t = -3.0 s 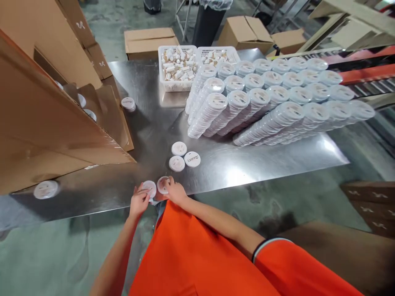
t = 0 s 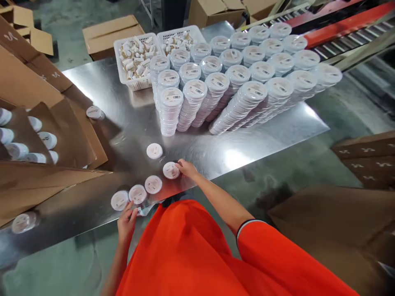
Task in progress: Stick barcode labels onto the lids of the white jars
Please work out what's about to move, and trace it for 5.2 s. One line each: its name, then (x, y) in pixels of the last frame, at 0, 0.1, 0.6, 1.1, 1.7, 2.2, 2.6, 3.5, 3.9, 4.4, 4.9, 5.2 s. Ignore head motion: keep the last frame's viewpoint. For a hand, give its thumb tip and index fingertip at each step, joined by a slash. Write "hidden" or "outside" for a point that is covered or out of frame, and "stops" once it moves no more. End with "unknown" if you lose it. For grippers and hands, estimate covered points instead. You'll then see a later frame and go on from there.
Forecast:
white round jar: (154, 150) (154, 150) (154, 150) (154, 150) (153, 152) (187, 168) (183, 172) stops
barcode label backing strip: (143, 210) (143, 211) (144, 213) (145, 212) (143, 215) (137, 214) (139, 209) (182, 197) (193, 199) (193, 192) stops
small barcode label: hidden hidden hidden hidden hidden hidden hidden hidden (191, 183) (188, 175) stops
left hand: (136, 210)/(139, 216) (136, 209)/(139, 215) (136, 212)/(139, 217) (137, 213)/(140, 217) (135, 217)/(137, 220) (127, 217)/(130, 216) (132, 209)/(135, 210) (183, 196)/(182, 199) (189, 192)/(186, 202) (189, 192)/(191, 193) stops
right hand: (176, 164)/(177, 165) (175, 167)/(177, 163) (172, 176)/(179, 165) (178, 179)/(170, 173) (162, 157)/(151, 148) (186, 175)/(186, 162) (183, 182)/(184, 166) (186, 195)/(184, 194) (195, 182)/(194, 185) (191, 174)/(191, 177) (189, 175)/(191, 175) (190, 173)/(190, 172)

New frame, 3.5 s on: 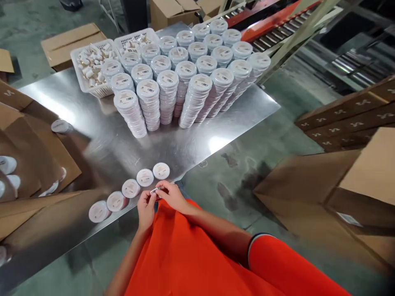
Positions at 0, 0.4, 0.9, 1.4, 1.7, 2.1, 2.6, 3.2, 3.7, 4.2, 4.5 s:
barcode label backing strip: (154, 193) (167, 194) (170, 187) (170, 187) (170, 186) (153, 189) (146, 194) (151, 200) (153, 198) stops
small barcode label: hidden hidden hidden hidden hidden hidden (145, 192) (145, 179) stops
left hand: (154, 193)/(155, 196) (162, 187)/(161, 198) (166, 188)/(169, 188) (165, 188)/(169, 188) (166, 187)/(169, 189) (151, 185)/(155, 187) (145, 192)/(148, 195) (146, 193)/(148, 200) (150, 194)/(151, 200) (149, 194)/(150, 199) (147, 191)/(149, 197)
right hand: (156, 191)/(155, 190) (167, 177)/(167, 180) (167, 171)/(167, 173) (165, 171)/(167, 171) (166, 169)/(166, 169) (155, 187)/(155, 184) (149, 192)/(149, 191) (153, 176)/(153, 178) stops

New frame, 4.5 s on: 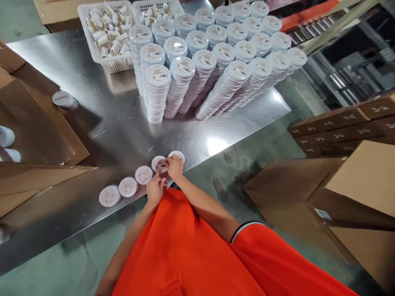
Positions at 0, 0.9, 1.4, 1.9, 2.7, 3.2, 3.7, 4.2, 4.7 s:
barcode label backing strip: (167, 183) (151, 188) (146, 198) (149, 195) (154, 193) (153, 193) (154, 193) (145, 187) (139, 195)
small barcode label: hidden (151, 185) (145, 176) stops
left hand: (163, 179)/(164, 185) (150, 187)/(151, 190) (141, 192)/(140, 202) (146, 194)/(147, 198) (150, 192)/(153, 192) (150, 192)/(152, 195) (150, 191)/(151, 196) (146, 190)/(147, 186) (138, 195)/(141, 201)
right hand: (166, 163)/(166, 164) (152, 187)/(153, 187) (145, 181)/(145, 168) (147, 181)/(136, 166) (149, 173)/(150, 174) (146, 175)/(151, 170) (148, 174)/(149, 172) (146, 189)/(146, 185) (140, 194)/(142, 195)

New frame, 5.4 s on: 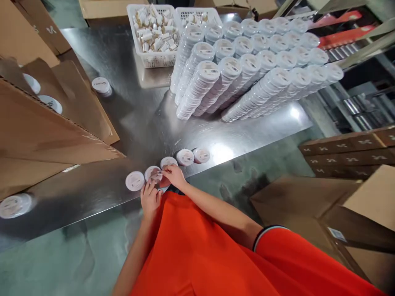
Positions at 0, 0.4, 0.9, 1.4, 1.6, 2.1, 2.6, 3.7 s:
barcode label backing strip: (164, 189) (163, 189) (163, 189) (163, 189) (166, 190) (151, 189) (152, 199) (147, 197)
small barcode label: hidden hidden hidden hidden hidden (151, 186) (143, 185) (137, 183)
left hand: (160, 190)/(160, 196) (161, 191)/(163, 193) (161, 191)/(163, 194) (160, 192)/(163, 195) (161, 190)/(162, 196) (153, 188)/(151, 186) (143, 193)/(145, 203) (144, 196)/(146, 200)
right hand: (162, 172)/(162, 173) (159, 174)/(160, 174) (160, 173)/(160, 173) (157, 168)/(161, 167) (159, 168)/(161, 169) (154, 189)/(153, 187) (146, 184)/(147, 187) (139, 180)/(141, 180)

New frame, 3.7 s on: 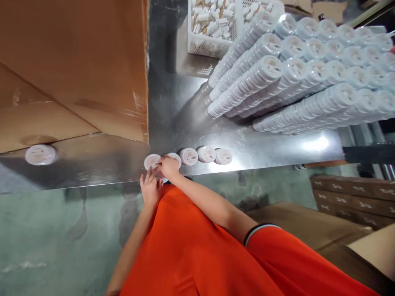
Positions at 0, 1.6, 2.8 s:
barcode label backing strip: (162, 182) (149, 188) hidden
left hand: (160, 180)/(161, 184) (138, 184)/(140, 191) unknown
right hand: (158, 163)/(159, 164) (164, 177)/(162, 175) (222, 162)/(225, 151)

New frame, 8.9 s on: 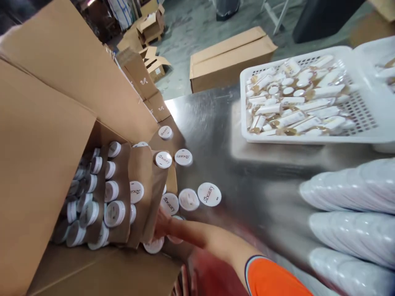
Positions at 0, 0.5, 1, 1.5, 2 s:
white jar with logo: (183, 157) (193, 156) (213, 195) (281, 289) outside
white jar with logo: (163, 160) (175, 155) (190, 195) (243, 270) outside
white jar with logo: (209, 194) (209, 194) (240, 238) outside outside
white round jar: (188, 199) (188, 199) (197, 222) outside outside
white round jar: (177, 230) (199, 220) (217, 266) outside outside
white round jar: (154, 242) (181, 245) (181, 245) outside outside
white round jar: hidden (174, 214) (174, 214) (201, 261) outside
brown cardboard divider sheet: (148, 196) (157, 199) stops
right hand: (144, 232)/(141, 215) (171, 180)/(171, 163) (190, 229)/(189, 202) outside/(235, 280) outside

